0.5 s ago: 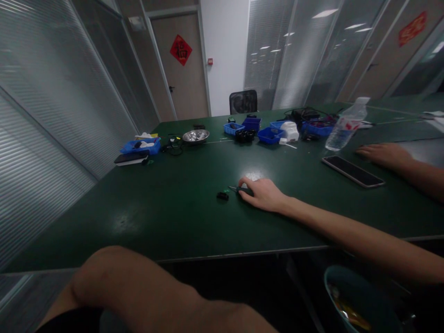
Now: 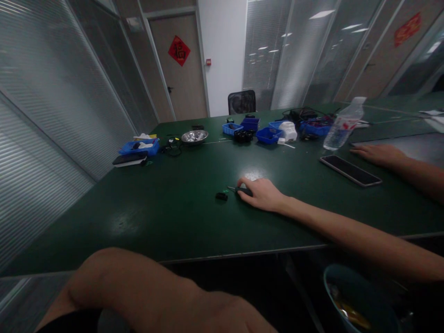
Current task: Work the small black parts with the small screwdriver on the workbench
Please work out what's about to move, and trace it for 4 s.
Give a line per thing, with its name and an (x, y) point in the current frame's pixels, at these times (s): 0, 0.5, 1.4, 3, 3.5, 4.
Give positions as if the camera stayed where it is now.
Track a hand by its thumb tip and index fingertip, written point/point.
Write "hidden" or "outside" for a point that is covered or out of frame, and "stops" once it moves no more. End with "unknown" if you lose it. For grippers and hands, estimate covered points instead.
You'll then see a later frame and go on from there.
small black plastic part: (221, 196) (221, 196) (224, 200) (100, 188) stops

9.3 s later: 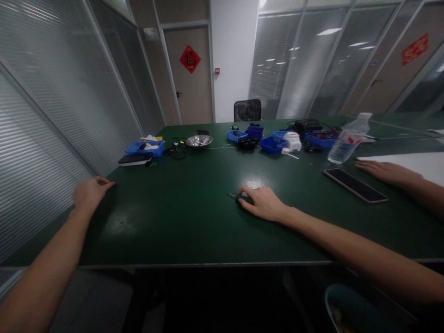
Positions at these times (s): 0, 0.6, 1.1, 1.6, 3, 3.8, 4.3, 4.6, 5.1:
small dark-handled screwdriver: (242, 197) (242, 202) (240, 203) (240, 203) (240, 204) (238, 206) stops
small black plastic part: (110, 186) (198, 194) (214, 203) (214, 204) stops
left hand: (116, 184)/(108, 186) (204, 200)/(201, 197) (217, 208)/(219, 204) (217, 209)/(217, 206) (216, 209)/(218, 206) (216, 209)/(219, 206) (216, 209)/(219, 205) (216, 209)/(219, 205) (221, 210)/(220, 208)
right hand: (240, 200)/(240, 195) (240, 207)/(240, 202) (240, 209)/(239, 202) (241, 210)/(239, 203) (239, 210)/(237, 203) (238, 211)/(235, 204) (236, 211)/(233, 204) stops

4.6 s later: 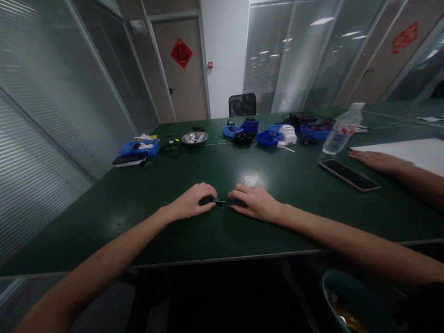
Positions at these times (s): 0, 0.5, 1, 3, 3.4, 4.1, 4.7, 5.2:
small dark-handled screwdriver: (234, 202) (234, 202) (233, 201) (262, 163) stops
small black plastic part: (213, 202) (215, 202) (217, 201) (112, 183) stops
left hand: (215, 206)/(217, 202) (219, 207)/(218, 204) (220, 208)/(216, 205) (110, 184)/(108, 182) (98, 190)/(104, 183) (99, 181)/(101, 180) (102, 177)/(102, 180) (106, 180)/(104, 180)
right hand: (233, 207)/(230, 200) (233, 208)/(230, 202) (232, 207)/(231, 202) (259, 165)/(262, 163) stops

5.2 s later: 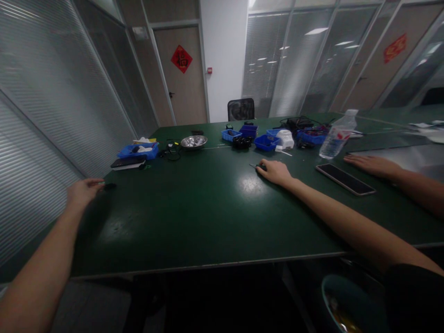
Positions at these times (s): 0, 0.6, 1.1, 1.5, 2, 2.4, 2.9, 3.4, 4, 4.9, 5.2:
small dark-handled screwdriver: (261, 166) (261, 167) (261, 167) (261, 167) (260, 167) (261, 167) (261, 167) (258, 173) (246, 190) (239, 203) (238, 204)
small black plastic part: (110, 187) (108, 185) (108, 186) (109, 186) (109, 187) (109, 187) (110, 187) (143, 188) (190, 191) (214, 203) (215, 205)
left hand: (104, 183)/(102, 183) (112, 183)/(111, 184) (110, 185)/(107, 184) (108, 185)/(104, 185) (109, 186)/(108, 186) unknown
right hand: (257, 169)/(260, 167) (257, 168)/(261, 167) (257, 169)/(260, 167) (257, 168)/(260, 167) (257, 169)/(260, 167) (257, 169)/(260, 167) (257, 169)/(260, 167) (255, 175)/(256, 171) (245, 193)/(242, 189) (238, 209)/(234, 205) (237, 210)/(233, 205)

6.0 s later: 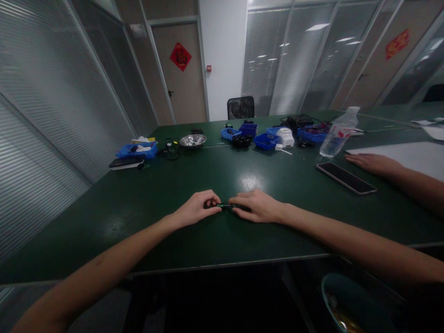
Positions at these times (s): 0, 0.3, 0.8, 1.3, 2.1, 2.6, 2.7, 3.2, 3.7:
small dark-handled screwdriver: (235, 206) (235, 207) (239, 198) (238, 194) stops
small black plastic part: (215, 205) (216, 206) (213, 201) (205, 195) (206, 195) (207, 195) (207, 195) (207, 195) (207, 201)
tiny green circuit board: (221, 205) (218, 206) (214, 207) (209, 208) (209, 208) (209, 208) (209, 208) (209, 208) hidden
left hand: (222, 210)/(220, 208) (224, 213)/(222, 210) (217, 204)/(216, 202) (202, 203)/(210, 193) (201, 205)/(211, 192) (200, 205)/(212, 192) (200, 205)/(212, 192) (205, 206)/(212, 194) (213, 210)/(217, 201)
right hand: (235, 212)/(229, 206) (234, 213)/(227, 207) (236, 202)/(231, 196) (237, 198)/(230, 192) stops

